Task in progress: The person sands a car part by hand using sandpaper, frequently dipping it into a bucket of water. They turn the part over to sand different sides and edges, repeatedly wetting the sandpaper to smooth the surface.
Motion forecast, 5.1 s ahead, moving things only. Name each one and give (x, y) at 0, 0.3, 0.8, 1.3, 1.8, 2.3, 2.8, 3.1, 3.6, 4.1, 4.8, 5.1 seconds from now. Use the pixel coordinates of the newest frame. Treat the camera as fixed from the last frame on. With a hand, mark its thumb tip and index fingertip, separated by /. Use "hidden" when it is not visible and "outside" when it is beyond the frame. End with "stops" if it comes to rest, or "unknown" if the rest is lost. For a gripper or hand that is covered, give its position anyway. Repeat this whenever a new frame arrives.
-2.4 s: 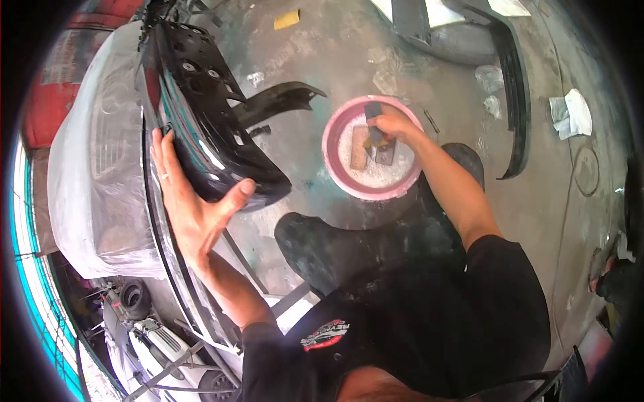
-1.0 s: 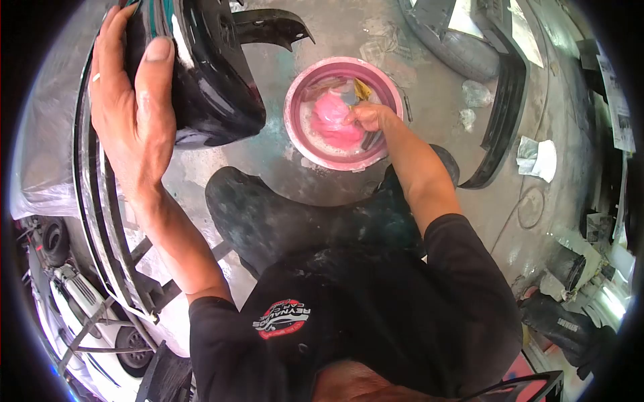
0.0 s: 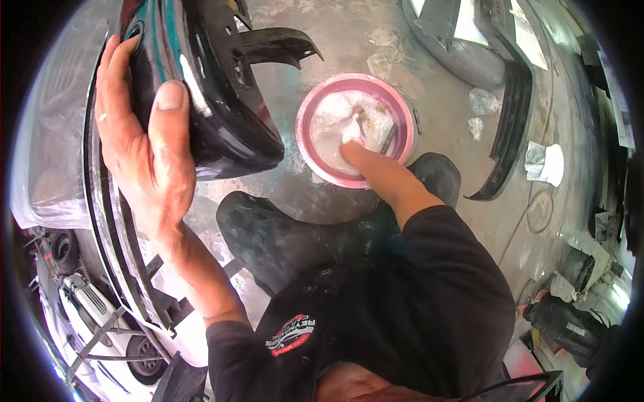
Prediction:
folded grey and yellow sandpaper: hidden hidden hidden hidden hidden hidden hidden hidden (361, 148) (338, 128) (338, 109) (338, 109)
pink cloth: (356, 143) (366, 149) (351, 161) (379, 147) (370, 160) (367, 165) (375, 155) (363, 134) (363, 134) (363, 134) hidden hidden
left hand: (176, 77)/(133, 35) (176, 76)/(133, 34) (165, 77)/(132, 35) (163, 79)/(130, 34) (165, 79)/(133, 40) (151, 75)/(133, 36) (150, 74)/(132, 37) (144, 79)/(129, 38) (139, 80)/(124, 38) (138, 79)/(126, 38) (140, 81)/(126, 37) (145, 78)/(127, 33)
right hand: (344, 148)/(343, 147) (348, 153)/(353, 151) (339, 131)/(334, 129) (334, 130)/(351, 129) (354, 145)/(354, 143) (354, 151)/(354, 148) (336, 129)/(333, 132) (352, 138)/(353, 131) (340, 144)/(337, 142) (346, 118)/(337, 115) (346, 109)/(370, 106) (343, 142)/(349, 132)

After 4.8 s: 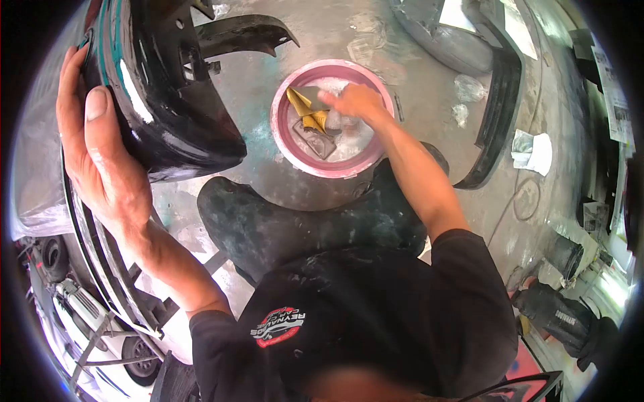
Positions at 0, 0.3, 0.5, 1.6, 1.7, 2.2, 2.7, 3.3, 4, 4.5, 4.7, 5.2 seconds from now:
grey and yellow sandpaper sheet: hidden hidden hidden hidden hidden hidden hidden hidden (322, 89) (336, 80) (338, 83) outside
folded grey and yellow sandpaper: (316, 122) (312, 118) (318, 117) (317, 60) (313, 63) (305, 69) (306, 142) (306, 142) hidden hidden hidden hidden
left hand: (90, 91)/(82, 45) (93, 88)/(82, 41) (91, 90)/(83, 44) (88, 94)/(82, 47) (89, 92)/(82, 47) (87, 92)/(84, 44) (84, 93)/(82, 45) (86, 95)/(83, 46) (90, 92)/(83, 45) (88, 95)/(85, 50) (84, 95)/(85, 50) (96, 86)/(95, 49)
right hand: (323, 96)/(349, 92) (321, 130)/(328, 119) (330, 114)/(325, 106) (329, 63)/(314, 52) (329, 68)/(313, 53) (319, 78)/(313, 63) (351, 95)/(349, 90) (337, 103)/(347, 103) (327, 92)/(330, 89) (345, 62)/(338, 67) (344, 64)/(332, 59) (125, 46)/outside

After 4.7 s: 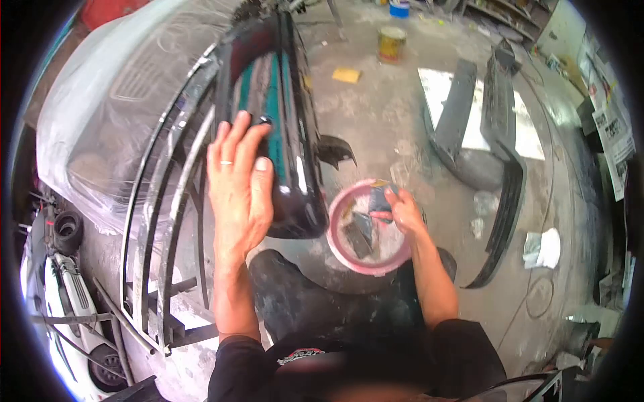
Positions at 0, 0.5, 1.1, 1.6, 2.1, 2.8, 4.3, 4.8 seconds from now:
grey and yellow sandpaper sheet: (381, 200) (346, 136) (320, 99) (309, 77) (277, 33) (350, 216) (369, 225) (343, 186)
left hand: (263, 156)/(261, 126) (267, 155)/(264, 128) (267, 162)/(266, 133) (261, 158)/(259, 129) (259, 165)/(261, 139) (263, 157)/(270, 131) (235, 144)/(248, 119) (257, 150)/(264, 127)
right hand: (388, 186)/(380, 180) (302, 151)/(299, 113) (289, 136)/(275, 112) (289, 94)/(270, 77) (258, 63)/(251, 54) (317, 233)/(316, 216) (338, 242)/(349, 222) (295, 223)/(287, 207)

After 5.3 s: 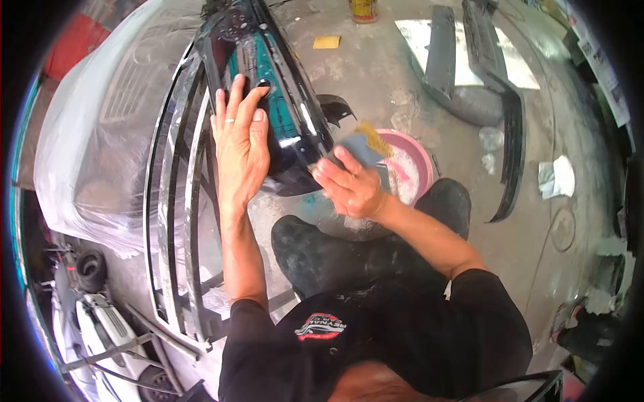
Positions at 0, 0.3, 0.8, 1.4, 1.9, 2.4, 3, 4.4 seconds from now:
grey and yellow sandpaper sheet: (359, 149) (338, 135) (332, 105) (238, 14) (250, 3) (220, 58) (202, 40) (232, 116)
left hand: (259, 109)/(264, 86) (251, 117)/(260, 89) (294, 171)/(233, 176) (267, 187)/(268, 177) (269, 186)/(274, 183) (261, 190)/(270, 183) stops
right hand: (322, 179)/(310, 165) (311, 165)/(291, 148) (315, 151)/(289, 131) (216, 37)/(219, 29) (225, 18)/(228, 12) (227, 101)/(219, 84) (197, 74)/(198, 68) (242, 164)/(220, 148)

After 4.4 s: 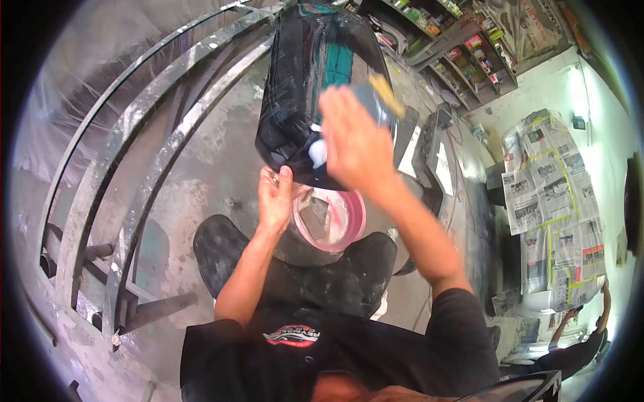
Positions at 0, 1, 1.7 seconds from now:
grey and yellow sandpaper sheet: (370, 103) (411, 142) (351, 205)
left hand: (283, 165)/(283, 170) (279, 167)/(283, 169) (314, 200)/(314, 202)
right hand: (327, 134)/(322, 108) (376, 143)/(379, 118) (359, 185)/(349, 188)

